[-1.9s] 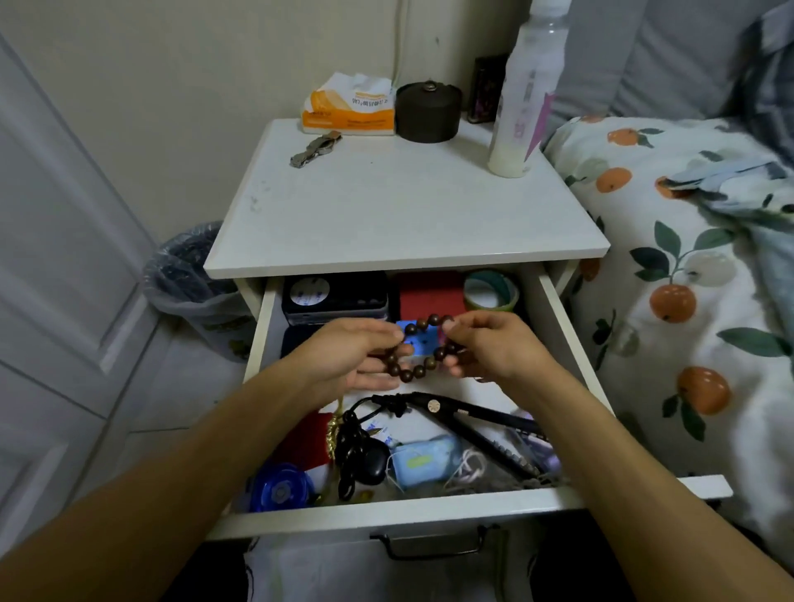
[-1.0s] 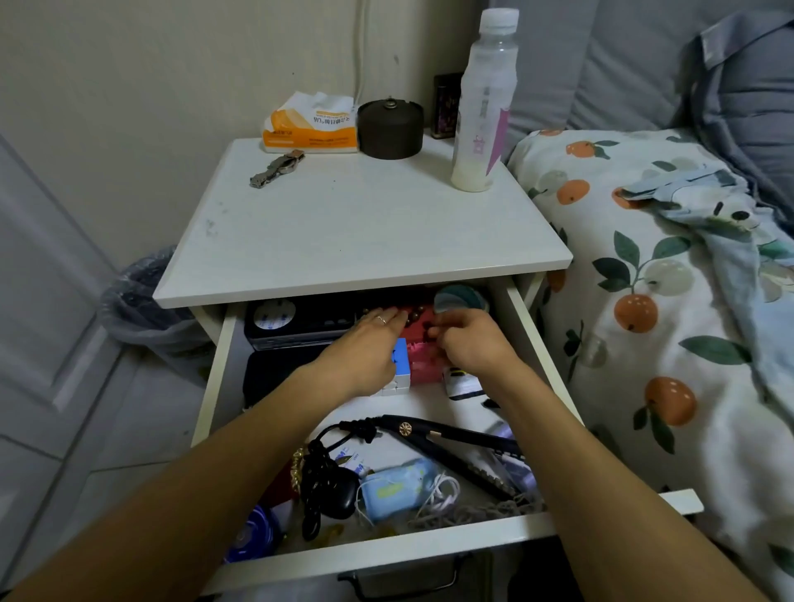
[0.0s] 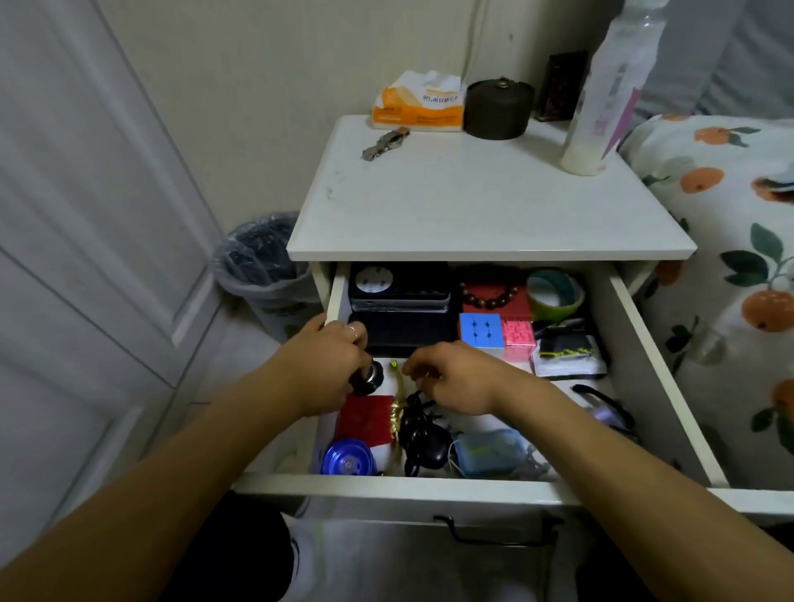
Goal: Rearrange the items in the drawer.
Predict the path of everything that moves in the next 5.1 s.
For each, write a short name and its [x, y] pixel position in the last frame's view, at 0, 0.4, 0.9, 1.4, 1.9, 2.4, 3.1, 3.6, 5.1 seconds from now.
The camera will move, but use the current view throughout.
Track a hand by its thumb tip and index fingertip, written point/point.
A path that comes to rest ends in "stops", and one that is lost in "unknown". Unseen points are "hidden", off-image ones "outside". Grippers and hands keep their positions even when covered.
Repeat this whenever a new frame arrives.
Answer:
black wristwatch: [366, 377] [401, 351] [558, 319] [585, 281] [560, 283] [562, 288] stops
black hair straightener with cord: [532, 423] [532, 423] [532, 423] [532, 423] [532, 423] [532, 423] [532, 423] [561, 424] [566, 399]
small clear purple box: [605, 418] [605, 418] [605, 418] [605, 418] [605, 418] [605, 418] [605, 418] [620, 445] [572, 399]
left hand: [357, 379]/[375, 363] [386, 379]/[386, 361] [506, 342]/[520, 327] [537, 334]/[537, 312] [537, 335]/[536, 319] [536, 333]/[539, 320] [532, 349]/[544, 346] [510, 412]/[539, 407] [498, 463]/[479, 442]
right hand: [425, 378]/[403, 368] [431, 326]/[421, 341] [546, 328]/[560, 304] [569, 288]/[588, 276] [551, 292]/[563, 278] [557, 297]/[570, 288] [577, 361]/[564, 354] [611, 405]/[585, 386] [569, 405]/[572, 381]

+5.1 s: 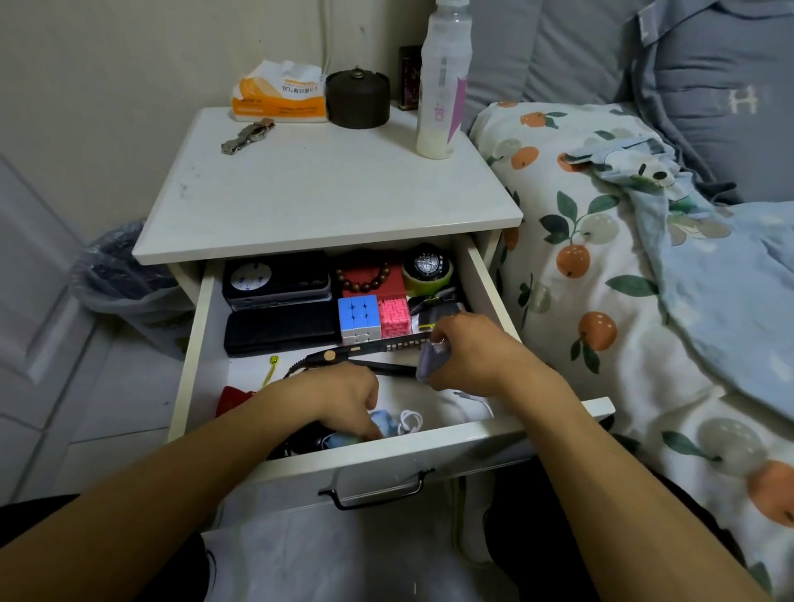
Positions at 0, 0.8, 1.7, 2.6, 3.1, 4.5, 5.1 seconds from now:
light blue packet: [370, 427] [349, 437] [381, 404] [361, 307] [287, 321] [230, 307] [198, 311]
small clear purple box: [433, 359] [425, 360] [424, 375] [422, 337] [373, 321] [307, 309] [303, 307]
left hand: [380, 430]/[364, 414] [381, 414]/[398, 404] [366, 394]/[390, 375] [371, 305]/[375, 305] [299, 336]/[299, 301] [243, 323]/[261, 307] [246, 400]/[259, 374]
right hand: [432, 365]/[436, 344] [424, 373]/[425, 344] [417, 376]/[425, 359] [414, 344]/[417, 321] [360, 337]/[373, 302] [323, 319]/[318, 290] [315, 393]/[290, 372]

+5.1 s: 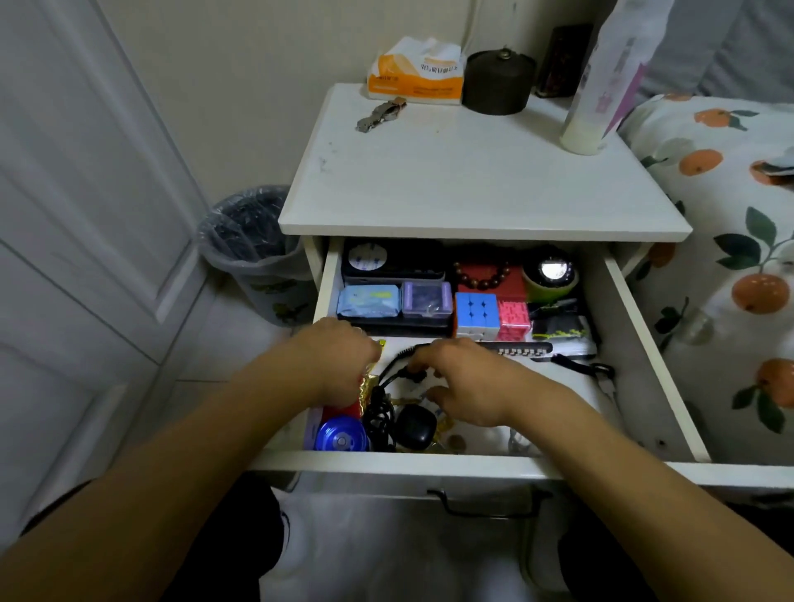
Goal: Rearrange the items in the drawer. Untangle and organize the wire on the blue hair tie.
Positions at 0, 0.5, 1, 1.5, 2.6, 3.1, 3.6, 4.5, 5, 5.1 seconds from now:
black hair straightener with cord: [511, 353] [511, 353] [544, 364] [533, 375] stops
blue yo-yo with white string: [341, 437] [341, 437] [341, 437] [350, 436] [477, 275] [443, 307] [438, 280] [431, 346] [464, 360] [424, 354]
red pouch: [342, 408] [349, 391] [355, 394] [362, 381] stops
gold ornament with tassel cord: [367, 391] [382, 379] [390, 383] stops
black rounded earbud case: [414, 427] [414, 427] [456, 439] [469, 437] stops
left hand: [359, 382]/[370, 358] [369, 371]/[372, 360] [372, 368]/[400, 346] [352, 425]/[372, 418] [475, 307]/[461, 252] [420, 329]/[457, 279] [426, 308]/[439, 250] [415, 356]/[444, 330] [456, 281]/[426, 334] [425, 281]/[401, 315]
right hand: [431, 389]/[405, 363] [432, 393]/[405, 391] [464, 409]/[454, 407] [432, 388]/[422, 375] [482, 269]/[460, 293] [502, 264]/[499, 294] [474, 323]/[485, 345] [498, 303]/[497, 331] [487, 320]/[502, 353] [499, 317]/[511, 347]

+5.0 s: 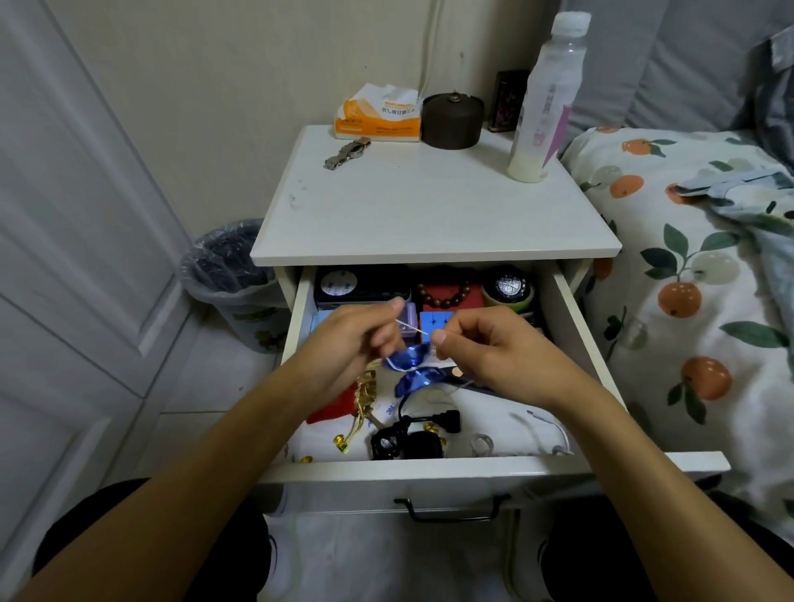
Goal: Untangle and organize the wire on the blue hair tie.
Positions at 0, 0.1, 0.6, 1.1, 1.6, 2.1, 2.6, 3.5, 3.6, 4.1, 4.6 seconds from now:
blue yo-yo with white string: [413, 370] [378, 367] [397, 388] [398, 369] [399, 373] [396, 376] [392, 404] [377, 564] [380, 529] [394, 383] [399, 354]
left hand: [405, 301]/[378, 348] [381, 302]/[357, 333] [383, 288]/[374, 319] [375, 279]/[382, 307] [416, 314]/[412, 340] [350, 325]/[336, 339] [427, 297]/[446, 309] [362, 566]/[426, 564] [350, 515]/[397, 493] [384, 378]/[395, 357] [377, 330]/[401, 330]
right hand: [433, 334]/[448, 362] [443, 330]/[455, 356] [470, 304]/[475, 326] [493, 289]/[498, 313] [471, 311]/[477, 330] [504, 285]/[501, 304] [500, 307]/[495, 331] [589, 577]/[563, 554] [568, 541]/[541, 526] [449, 384]/[443, 386] [422, 323]/[412, 327]

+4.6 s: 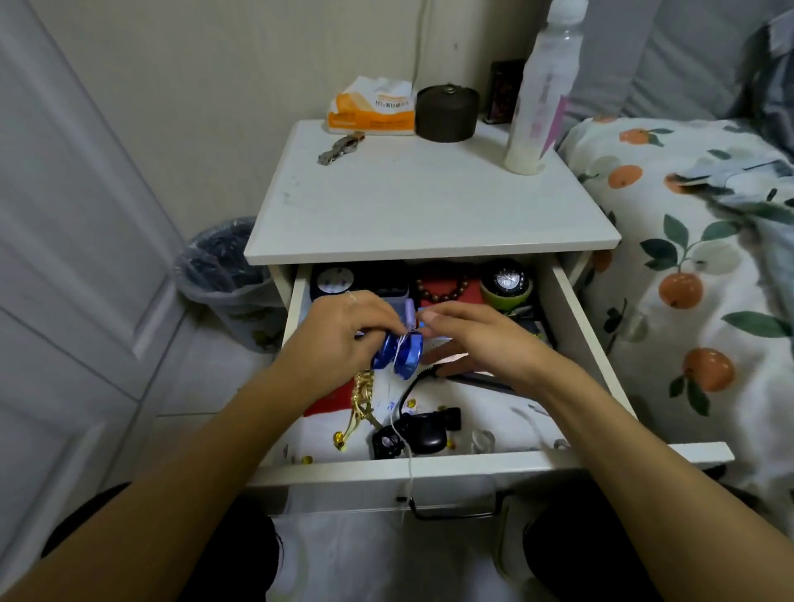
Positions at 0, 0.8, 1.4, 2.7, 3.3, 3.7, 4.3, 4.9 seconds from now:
blue yo-yo with white string: [398, 351] [393, 281] [376, 278] [384, 301] [392, 326] [386, 325] [397, 325] [391, 352]
left hand: [376, 327]/[400, 327] [384, 302]/[385, 260] [368, 298]/[367, 260] [375, 326]/[381, 280] [378, 348]/[389, 304] [372, 344]/[385, 301] [373, 346]/[386, 298] [367, 368]/[389, 327]
right hand: [422, 319]/[411, 323] [410, 312]/[390, 311] [442, 374]/[434, 361] [411, 311]/[416, 327] [425, 294]/[417, 313] [404, 330]/[400, 354] [430, 310]/[426, 336] [421, 314]/[415, 337]

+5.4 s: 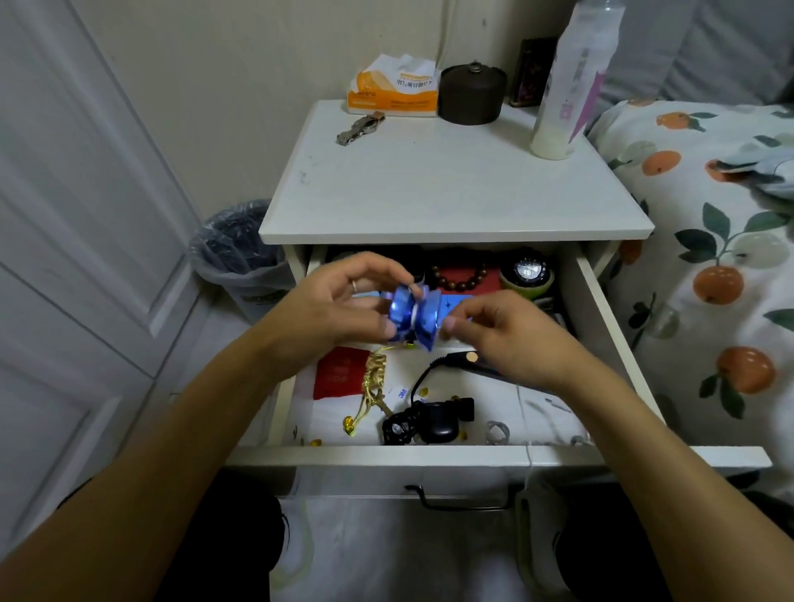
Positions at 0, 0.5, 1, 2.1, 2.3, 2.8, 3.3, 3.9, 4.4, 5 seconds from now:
blue yo-yo with white string: [416, 315] [405, 323] [419, 347] [433, 321] [428, 343] [435, 343] [437, 313] [428, 311] [421, 343] [440, 365]
red pouch: [340, 374] [340, 374] [340, 374] [340, 374] [340, 374] [340, 374] [340, 374] [340, 374] [340, 374] [365, 431]
gold ornament with tassel cord: [373, 377] [373, 377] [373, 377] [373, 377] [373, 377] [373, 377] [373, 377] [373, 377] [373, 377] [380, 426]
left hand: [393, 337]/[409, 290] [393, 340]/[409, 299] [402, 362]/[426, 321] [415, 344]/[425, 296] [410, 359]/[431, 317] [419, 359]/[437, 314] [410, 323]/[433, 289] [418, 298]/[423, 300] [408, 330]/[415, 333] [357, 422]/[392, 410]
right hand: [442, 321]/[441, 341] [419, 361]/[417, 383] [438, 327]/[433, 348] [444, 362]/[447, 376] [451, 324]/[448, 339] [449, 334]/[450, 345] [468, 311]/[464, 331] [447, 312]/[461, 317] [432, 319]/[439, 344] [439, 344]/[463, 356]

